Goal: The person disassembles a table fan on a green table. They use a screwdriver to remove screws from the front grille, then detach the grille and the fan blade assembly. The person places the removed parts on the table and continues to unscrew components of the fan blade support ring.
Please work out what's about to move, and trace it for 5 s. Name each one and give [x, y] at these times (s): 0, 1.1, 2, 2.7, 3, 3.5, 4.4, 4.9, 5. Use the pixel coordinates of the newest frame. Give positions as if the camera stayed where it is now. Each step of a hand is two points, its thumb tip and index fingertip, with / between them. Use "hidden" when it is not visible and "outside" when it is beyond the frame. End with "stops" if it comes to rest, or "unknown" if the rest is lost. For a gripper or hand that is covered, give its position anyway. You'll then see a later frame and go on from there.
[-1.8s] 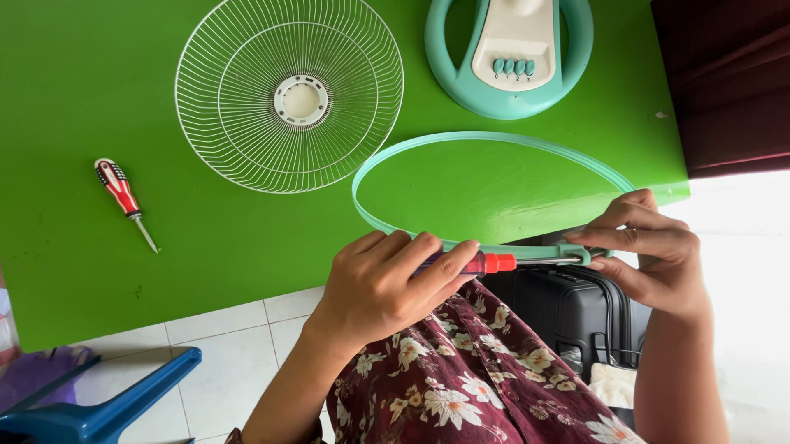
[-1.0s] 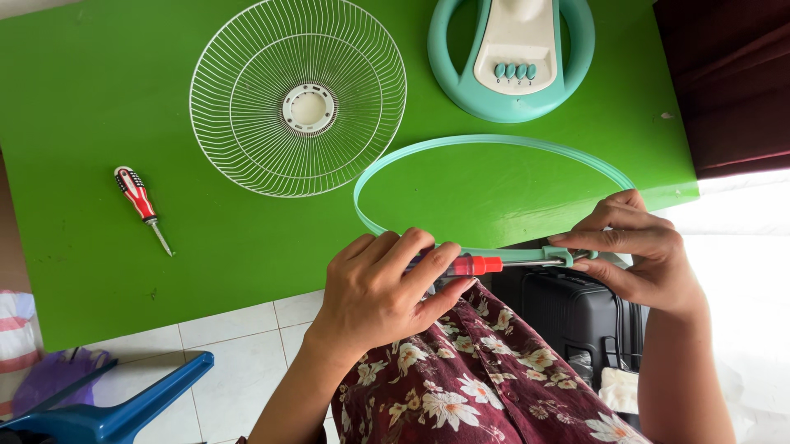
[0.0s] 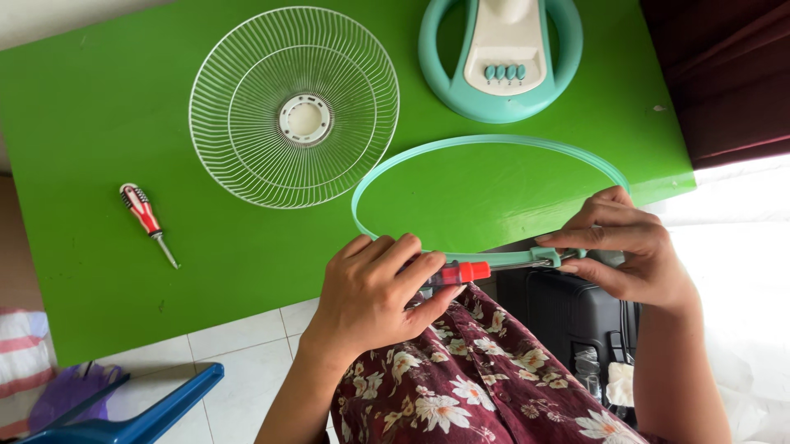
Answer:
teal plastic fan guard ring: [490, 201] [486, 198] [485, 202] [487, 200] [486, 199] [485, 199] [491, 194] [516, 194] [518, 194]
left hand: [456, 289]/[434, 264] [429, 259]/[444, 249] [427, 269]/[443, 262] [446, 286]/[451, 249] [449, 285]/[424, 252] [452, 292]/[424, 256] [457, 281]/[452, 253] [444, 281]/[445, 244] [447, 289]/[438, 243]
right hand: [560, 272]/[550, 243] [559, 272]/[553, 247] [561, 277]/[554, 250] [557, 277]/[550, 250] [559, 277]/[552, 251] [550, 277]/[543, 250] [555, 274]/[551, 245] [542, 271]/[538, 243] [538, 271]/[536, 244]

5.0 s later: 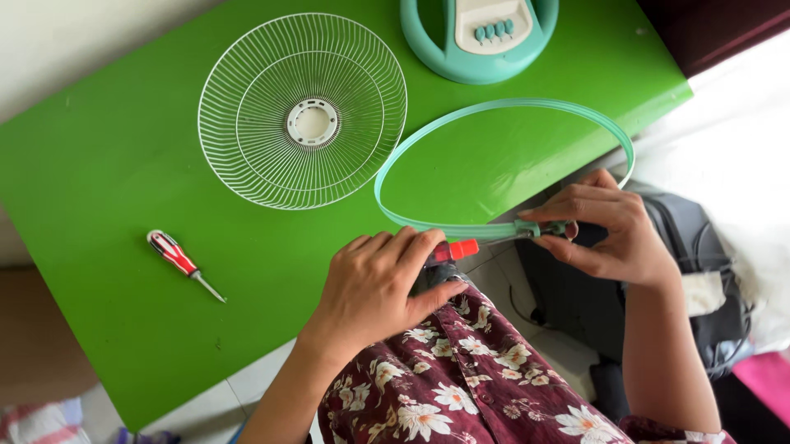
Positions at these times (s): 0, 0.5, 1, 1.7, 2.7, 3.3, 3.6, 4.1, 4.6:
teal plastic fan guard ring: [505, 169] [496, 183] [482, 184] [475, 183] [473, 190] [460, 216] [441, 207] [386, 253] [340, 169]
screwdriver with purple handle and red collar: [454, 250] [430, 256] [414, 253] [412, 255] [441, 245] [408, 276] [432, 227] [318, 146] [363, 137]
left hand: [452, 279]/[433, 235] [412, 266]/[417, 239] [401, 268]/[400, 239] [401, 271]/[399, 245] [414, 250]/[414, 236] [439, 278]/[413, 233] [452, 244]/[428, 210] [372, 184]/[364, 157] [431, 169]/[372, 121]
right hand: [542, 243]/[534, 216] [514, 252]/[504, 226] [502, 249]/[489, 223] [498, 239]/[485, 214] [534, 245]/[523, 216] [517, 246]/[512, 226] [473, 219]/[456, 195] [386, 130]/[357, 96] [357, 191]/[334, 140]

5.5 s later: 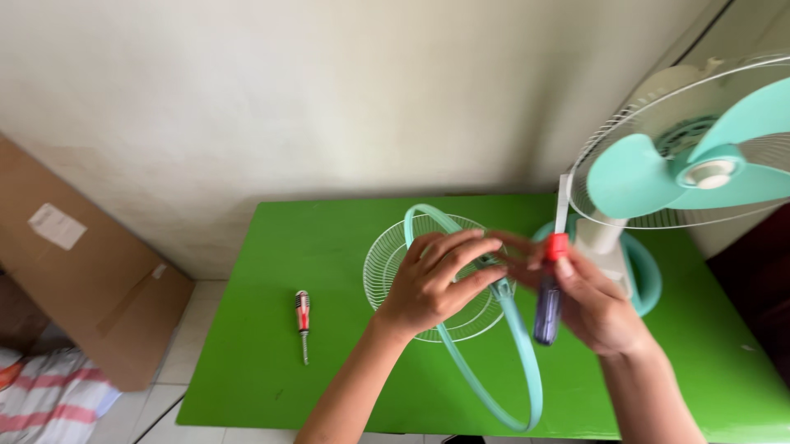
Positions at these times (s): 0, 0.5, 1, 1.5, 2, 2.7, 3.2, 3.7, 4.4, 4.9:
teal plastic fan guard ring: [475, 314] [462, 355] [418, 371] [414, 352] [417, 342] [427, 341] [426, 336] [422, 336] [398, 325] [398, 331]
screwdriver with purple handle and red collar: [555, 255] [518, 324] [471, 344] [464, 348] [472, 343] [483, 354] [485, 349] [493, 341] [503, 366] [508, 365]
left hand: [490, 275]/[499, 266] [415, 306]/[416, 295] [387, 333]/[389, 320] [386, 339]/[390, 322] [401, 351]/[402, 335] [409, 354]/[409, 334] [414, 354]/[411, 335] [420, 363]/[418, 342] stops
right hand: [568, 264]/[543, 267] [535, 340]/[543, 314] [491, 359]/[498, 339] [482, 364]/[487, 341] [485, 355]/[489, 324] [513, 362]/[502, 339] [519, 360]/[506, 335] [515, 334]/[514, 327] [528, 380]/[531, 346] [523, 382]/[521, 347]

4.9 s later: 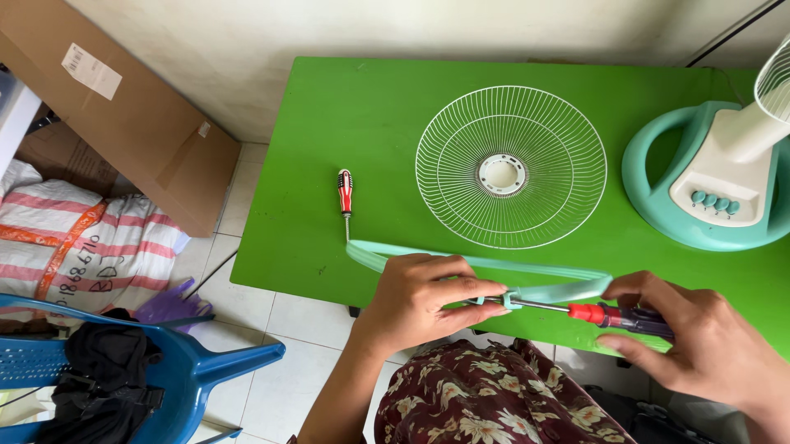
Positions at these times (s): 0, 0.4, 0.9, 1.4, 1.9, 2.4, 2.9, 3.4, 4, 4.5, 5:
teal plastic fan guard ring: [479, 273] [498, 278] [519, 284] [557, 297] [568, 285] [547, 267] [494, 287] [471, 286] [464, 280] [487, 286] [557, 303]
screwdriver with purple handle and red collar: [592, 314] [605, 315] [587, 288] [611, 280] [628, 272] [627, 277] [559, 284] [531, 294] [529, 311] [551, 328] [632, 343]
left hand: [499, 310]/[500, 291] [503, 323]/[504, 304] [485, 289]/[489, 266] [499, 276]/[504, 256] [515, 272]/[518, 250] [512, 269]/[515, 247] [462, 271]/[466, 250] [439, 276]/[444, 257] [438, 286]/[446, 265] [462, 291]/[472, 273] [530, 308]/[543, 288]
right hand: [609, 337]/[615, 299] [622, 309]/[641, 296] [640, 302]/[611, 284] [673, 296]/[652, 270] [684, 283]/[678, 266] [689, 296]/[665, 267] [612, 313]/[594, 270] [560, 321]/[569, 290] [562, 342]/[563, 312] [576, 360]/[582, 314] [655, 384]/[672, 335]

